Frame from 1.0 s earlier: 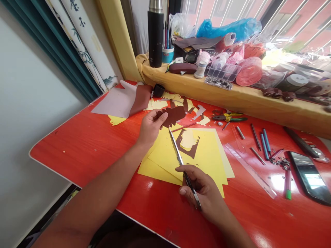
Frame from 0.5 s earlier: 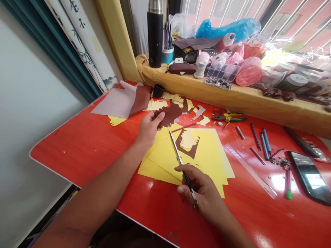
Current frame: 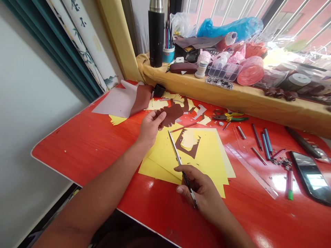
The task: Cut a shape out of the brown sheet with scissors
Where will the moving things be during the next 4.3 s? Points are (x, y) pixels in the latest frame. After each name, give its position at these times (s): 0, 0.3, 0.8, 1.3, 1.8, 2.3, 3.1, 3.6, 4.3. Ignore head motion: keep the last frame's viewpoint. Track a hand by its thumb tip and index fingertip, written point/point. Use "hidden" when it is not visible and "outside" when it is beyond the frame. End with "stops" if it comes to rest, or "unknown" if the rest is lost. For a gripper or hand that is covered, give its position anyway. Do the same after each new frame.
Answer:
small brown cut-out piece: (171, 115) (171, 115) (172, 114) (172, 116) (173, 116) (175, 116) (176, 116) stops
metal scissors: (182, 168) (183, 167) (185, 165) (189, 163) stops
left hand: (168, 112)/(163, 117) (169, 112)/(163, 117) (170, 113)/(164, 119) (177, 119)/(172, 121) (177, 118)/(171, 121) (179, 119)/(173, 122) (177, 121)/(173, 122) stops
right hand: (174, 183)/(173, 173) (175, 180)/(174, 171) (176, 178)/(176, 168) (180, 175)/(180, 164) stops

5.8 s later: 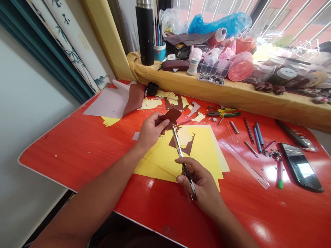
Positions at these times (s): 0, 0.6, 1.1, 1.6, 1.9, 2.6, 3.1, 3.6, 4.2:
small brown cut-out piece: (171, 117) (172, 118) (171, 117) (171, 116) (171, 116) (170, 116) (164, 113) (166, 114) (169, 116)
right hand: (174, 173)/(174, 164) (176, 173)/(176, 164) (175, 173)/(176, 163) (175, 174)/(176, 163) (176, 173)/(176, 163) (175, 173)/(176, 165) (180, 168)/(179, 161) (181, 169)/(178, 160) (179, 170)/(176, 162)

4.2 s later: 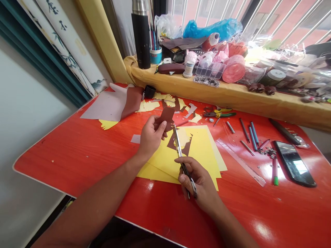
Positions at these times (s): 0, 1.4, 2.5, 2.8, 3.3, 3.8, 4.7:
small brown cut-out piece: (166, 118) (168, 119) (168, 120) (166, 118) (181, 132) (189, 144) (187, 149)
metal scissors: (183, 160) (183, 160) (183, 159) (184, 159) (195, 154) (200, 153) (205, 155)
left hand: (168, 121)/(163, 122) (170, 122)/(165, 123) (171, 122)/(165, 123) (169, 121)/(164, 122) (184, 135)/(179, 132) (194, 149)/(190, 143) (196, 151)/(189, 156)
right hand: (177, 171)/(174, 163) (177, 171)/(175, 163) (176, 170)/(176, 164) (177, 170)/(177, 163) (187, 156)/(185, 155) (193, 152)/(190, 153) (199, 151)/(198, 154)

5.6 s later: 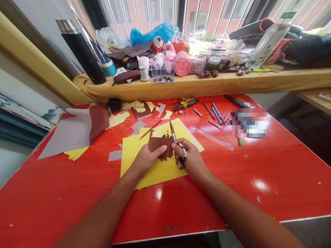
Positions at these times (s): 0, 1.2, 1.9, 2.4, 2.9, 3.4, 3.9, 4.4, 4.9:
small brown cut-out piece: (161, 147) (161, 147) (161, 147) (156, 145) (142, 137) stops
metal scissors: (177, 145) (177, 146) (177, 146) (174, 148) (166, 150) (162, 154) stops
left hand: (169, 145)/(168, 152) (167, 144)/(165, 152) (167, 143)/(164, 151) (163, 140)/(159, 149) (147, 131)/(146, 141) (147, 133)/(145, 143) stops
right hand: (170, 143)/(174, 147) (169, 144)/(173, 147) (169, 144)/(173, 147) (166, 147)/(170, 150) (160, 155)/(161, 155) (156, 164)/(156, 157) stops

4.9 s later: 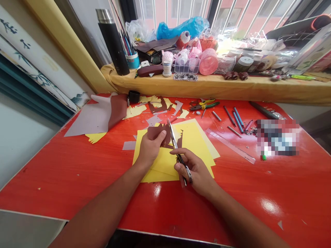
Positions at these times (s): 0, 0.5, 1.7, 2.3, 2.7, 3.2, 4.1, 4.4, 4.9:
small brown cut-out piece: (160, 134) (161, 133) (160, 133) (163, 134) (169, 139) (174, 140) (176, 146) (172, 145) (175, 154)
metal scissors: (178, 152) (179, 152) (183, 150) (183, 150) (185, 149) (189, 148) stops
left hand: (166, 130)/(163, 140) (167, 130)/(165, 140) (167, 129)/(165, 139) (170, 130)/(167, 140) (178, 135)/(173, 145) (175, 135)/(173, 137) (177, 136)/(172, 138) (176, 136)/(171, 136) (183, 145)/(181, 144)
right hand: (170, 162)/(170, 156) (171, 161)/(171, 155) (176, 154)/(175, 152) (175, 153)/(175, 152) (176, 152)/(178, 153) (181, 149)/(184, 154) stops

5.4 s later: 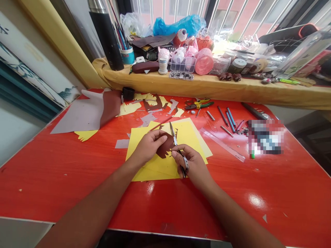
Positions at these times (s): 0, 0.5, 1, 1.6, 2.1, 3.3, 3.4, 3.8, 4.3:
small brown cut-out piece: (165, 144) (155, 136) (151, 133) (151, 133) (151, 133) (151, 133) (151, 133) (157, 136) (167, 145)
metal scissors: (178, 149) (173, 150) (171, 151) (168, 153) (168, 153) (169, 154) (169, 154) (177, 147) (180, 148)
left hand: (172, 136)/(169, 137) (162, 127)/(159, 132) (159, 127)/(155, 131) (157, 128)/(155, 131) (158, 128)/(155, 132) (159, 129)/(155, 132) (159, 129)/(155, 132) (162, 127)/(161, 131) (170, 133)/(172, 136)
right hand: (170, 150)/(172, 154) (166, 157)/(167, 157) (167, 159)/(164, 153) (163, 164)/(162, 157) (162, 166)/(162, 158) (162, 166)/(163, 160) (162, 165)/(164, 160) (170, 151)/(169, 150) (172, 148)/(176, 151)

